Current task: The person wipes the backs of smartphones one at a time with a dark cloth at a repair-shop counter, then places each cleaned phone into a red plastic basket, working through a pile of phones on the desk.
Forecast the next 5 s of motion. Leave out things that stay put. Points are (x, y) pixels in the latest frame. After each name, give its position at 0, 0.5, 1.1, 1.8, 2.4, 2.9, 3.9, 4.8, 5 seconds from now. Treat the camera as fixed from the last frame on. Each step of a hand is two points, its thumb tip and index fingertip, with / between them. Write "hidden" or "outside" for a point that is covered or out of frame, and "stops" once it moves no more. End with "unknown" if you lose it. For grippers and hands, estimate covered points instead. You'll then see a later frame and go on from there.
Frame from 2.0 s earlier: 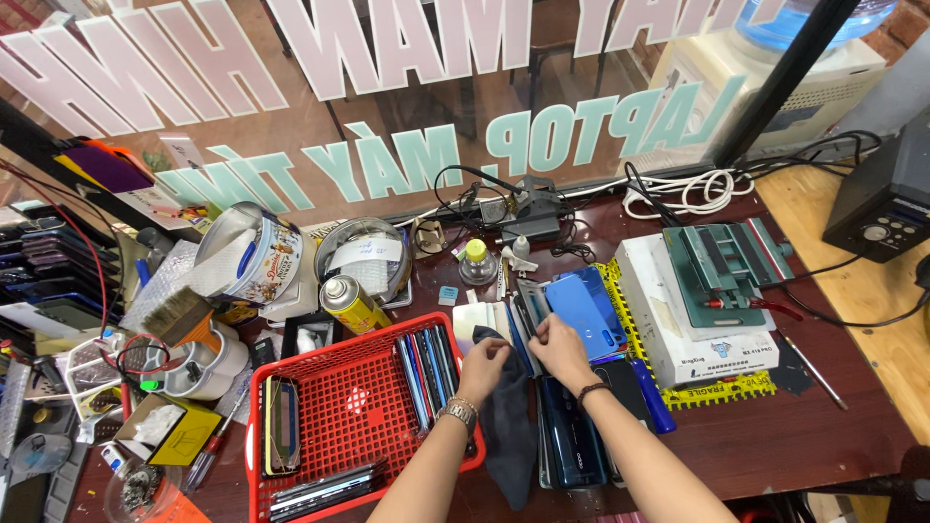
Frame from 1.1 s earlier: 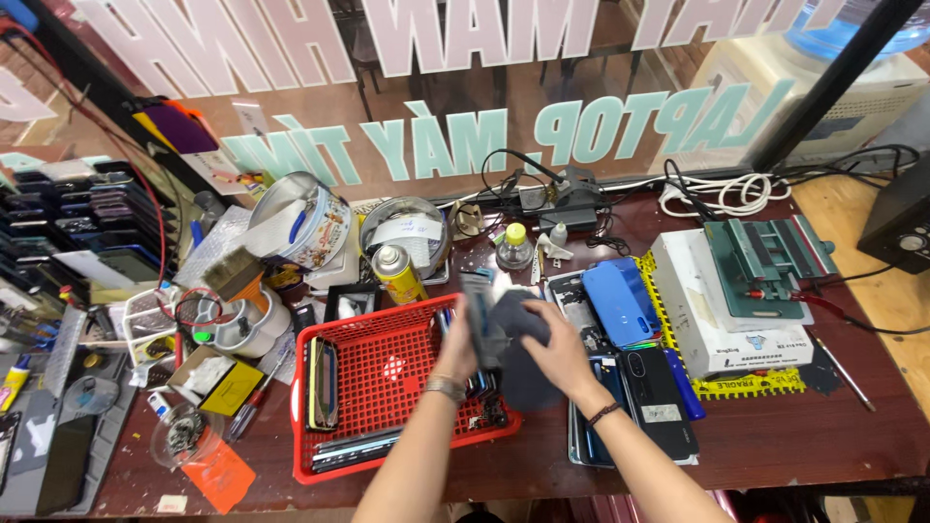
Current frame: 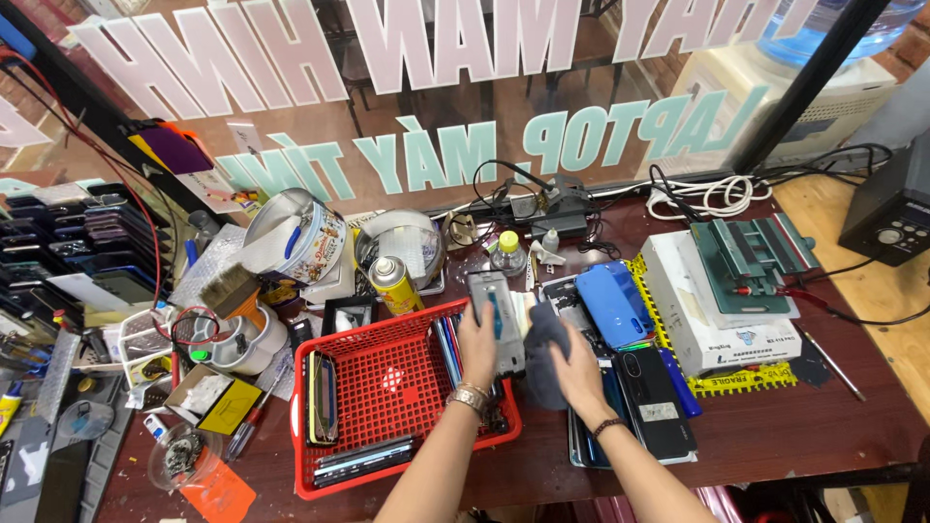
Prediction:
dark gray cloth: (545, 356) (544, 400) (544, 400) (544, 400) (544, 400) (548, 405) (545, 321) (569, 335) (526, 310)
gray phone frame with blue strip: (496, 320) (386, 339) (331, 368) (327, 394) stops
left hand: (489, 305)/(490, 303) (394, 340)/(380, 324) (368, 381)/(364, 376) (421, 332)/(419, 329) (508, 334)/(506, 323) (499, 332)/(502, 318) (525, 315)/(539, 306) (501, 301)/(518, 306) (499, 303)/(528, 303)
right hand: (543, 350)/(552, 326) (442, 356)/(437, 346) (368, 399)/(362, 387) (427, 330)/(419, 324) (527, 366)/(533, 335) (540, 391)/(523, 371) (543, 326)/(548, 292) (553, 342)/(551, 305) (508, 340)/(508, 301)

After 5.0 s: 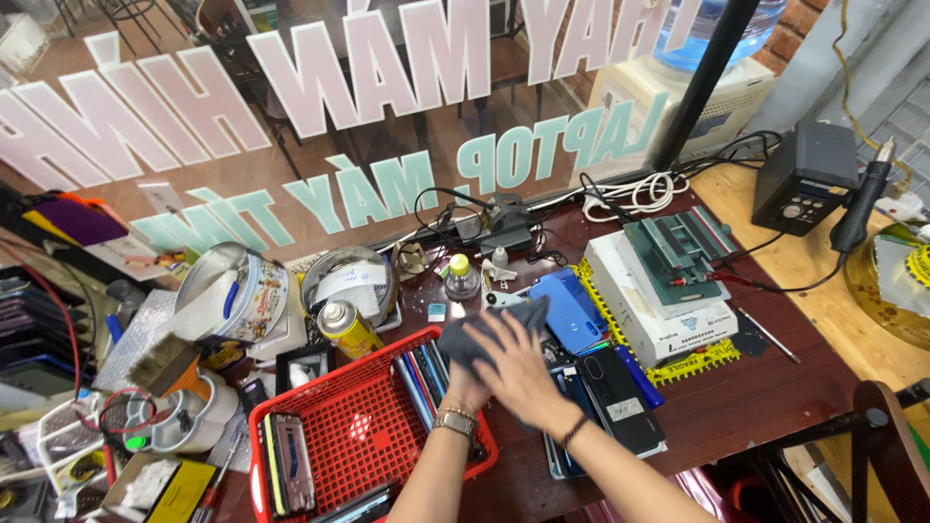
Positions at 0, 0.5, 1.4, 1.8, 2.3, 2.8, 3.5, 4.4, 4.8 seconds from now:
dark gray cloth: (487, 334) (519, 406) (527, 368) (527, 368) (514, 359) (560, 347) (499, 345) (532, 326) (529, 311)
white phone back: (468, 345) (451, 370) (397, 395) (402, 394) (402, 389) (403, 402) stops
iridescent pink-yellow phone back: (478, 344) (478, 344) (478, 344) (478, 344) (478, 344) (485, 340) hidden (489, 336) (492, 326)
left hand: (463, 325)/(491, 321) (458, 354)/(462, 336) (419, 380)/(411, 362) (433, 379)/(414, 366) (427, 355)/(400, 343) (496, 362)/(463, 328) (473, 328)/(492, 333) (481, 340)/(483, 342) (479, 332)/(484, 325)
right hand: (476, 363)/(470, 324) (516, 391)/(520, 357) (429, 424)/(430, 405) (443, 415)/(442, 388) (512, 420)/(498, 378) (578, 331)/(572, 302) (500, 370)/(495, 333) (530, 309)/(537, 298) (539, 289)/(532, 283)

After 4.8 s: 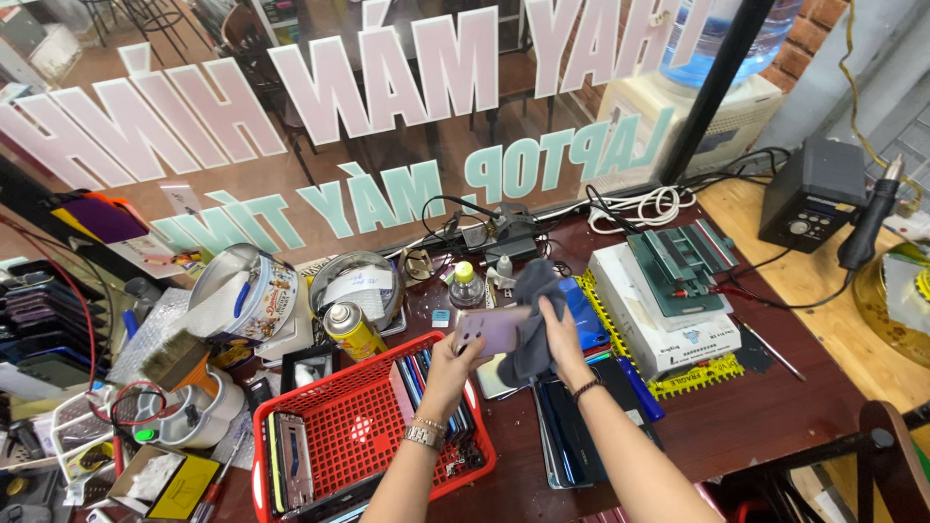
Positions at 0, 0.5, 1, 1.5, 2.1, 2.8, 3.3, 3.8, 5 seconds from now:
dark gray cloth: (532, 320) (507, 307) (468, 321) (529, 367) (506, 398) stops
iridescent pink-yellow phone back: (491, 330) (458, 321) (466, 324) (475, 327) (507, 356) (427, 360) (389, 379) (410, 406) (405, 402)
matte blue phone back: (575, 312) (575, 312) (575, 312) (575, 312) (575, 312) (575, 312) (575, 312) (575, 312) (546, 332)
left hand: (481, 339)/(487, 332) (451, 322)/(469, 316) (446, 316)/(464, 309) (453, 319)/(465, 327) (478, 322)/(484, 314) (425, 363)/(426, 352) (396, 377)/(404, 369) (407, 385)/(401, 365) (467, 369)/(439, 342)
right hand: (543, 298)/(537, 293) (489, 338)/(498, 314) (469, 329)/(470, 296) (521, 327)/(529, 321) (513, 338)/(502, 331) (451, 332)/(453, 323) (427, 388)/(420, 375) (432, 414)/(441, 403) (560, 349)/(572, 328)

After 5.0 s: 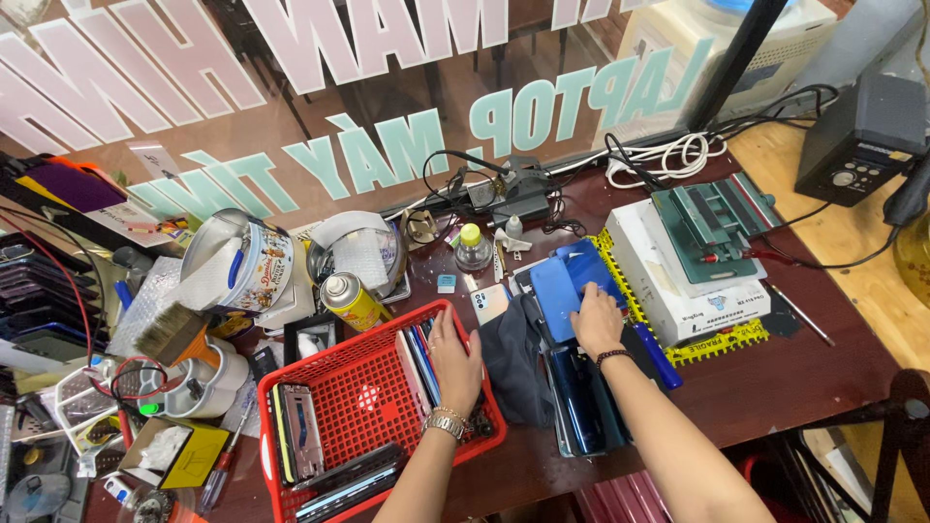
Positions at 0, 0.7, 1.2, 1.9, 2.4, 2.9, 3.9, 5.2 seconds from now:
dark gray cloth: (516, 363) (520, 366) (520, 381) (521, 340) (495, 306) (507, 331) (515, 396) (515, 396)
matte blue phone back: (558, 298) (544, 294) (508, 286) (451, 328) (494, 345) (481, 321) (410, 367) (418, 368)
left hand: (474, 332)/(446, 306) (521, 355)/(512, 338) (467, 302)/(500, 318) (446, 325)/(450, 306) (478, 326)/(491, 314) (476, 312)/(479, 297) (415, 355)/(389, 342) (427, 341)/(399, 342)
right hand: (570, 310)/(583, 289) (543, 344)/(541, 305) (545, 305)/(537, 288) (516, 350)/(510, 321) (498, 305)/(499, 275) (509, 294)/(518, 279) (432, 384)/(432, 354) (474, 413)/(473, 410)

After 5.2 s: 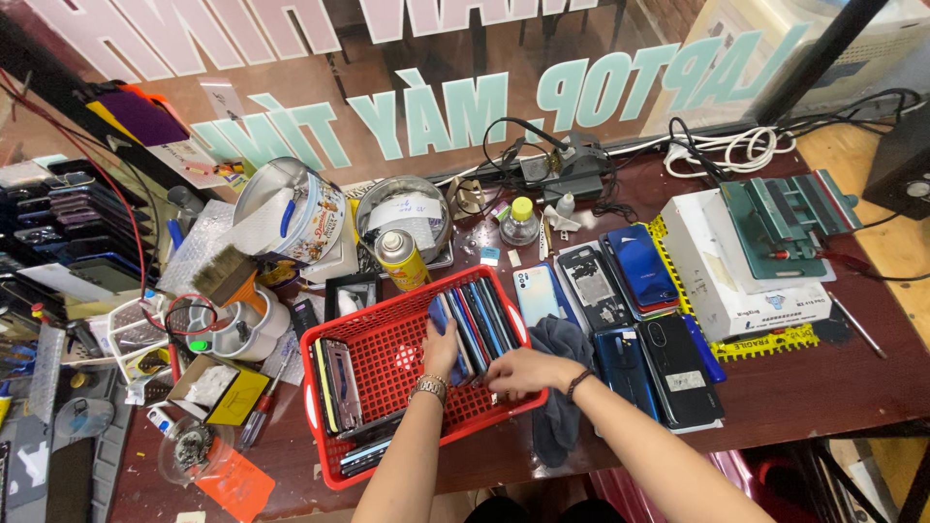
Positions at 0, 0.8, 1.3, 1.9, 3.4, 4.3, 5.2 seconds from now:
dark gray cloth: (559, 381) (607, 307) (616, 309) (578, 320) (560, 340) (579, 314) (566, 359)
iridescent light blue phone back: (536, 296) (524, 294) (530, 305) (541, 281) (534, 296) (540, 323) (448, 312)
left hand: (454, 314)/(424, 311) (536, 315)/(502, 281) (520, 318)/(486, 285) (529, 295)/(527, 290) (494, 273)/(532, 282) (516, 280)/(545, 285) (439, 290)/(432, 284)
right hand: (496, 388)/(493, 385) (604, 302)/(613, 284) (598, 321)/(602, 296) (557, 310)/(571, 283) (543, 352)/(524, 311) (547, 260)/(556, 242) (463, 315)/(460, 293)

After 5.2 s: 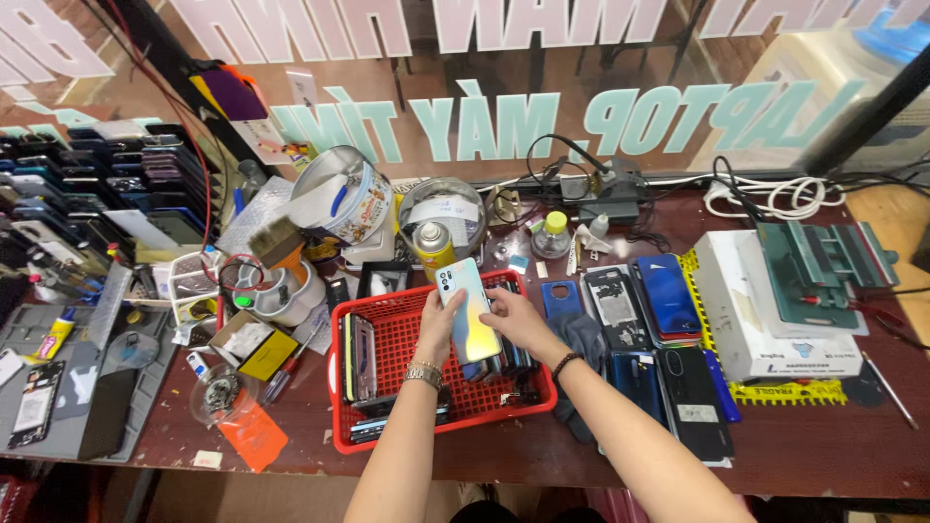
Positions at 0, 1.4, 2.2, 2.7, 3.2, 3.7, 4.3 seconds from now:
dark gray cloth: (578, 370) (578, 370) (578, 370) (561, 364) (578, 299) (592, 314) (564, 311)
iridescent light blue phone back: (468, 309) (464, 335) (464, 335) (464, 335) (464, 335) hidden hidden
dark blue phone back with round cutout: (562, 307) (562, 307) (562, 307) (564, 301) (556, 261) (553, 293) (546, 289)
left hand: (462, 290)/(456, 285) (562, 319)/(560, 308) (548, 317)/(536, 305) (540, 301)/(531, 309) (532, 283)/(534, 275) (517, 288)/(526, 276) (524, 280)/(534, 269)
right hand: (481, 318)/(481, 297) (592, 341)/(608, 319) (575, 340)/(580, 303) (531, 394)/(536, 346) (568, 331)/(570, 292) (582, 327)/(582, 288) (563, 324)/(576, 296)

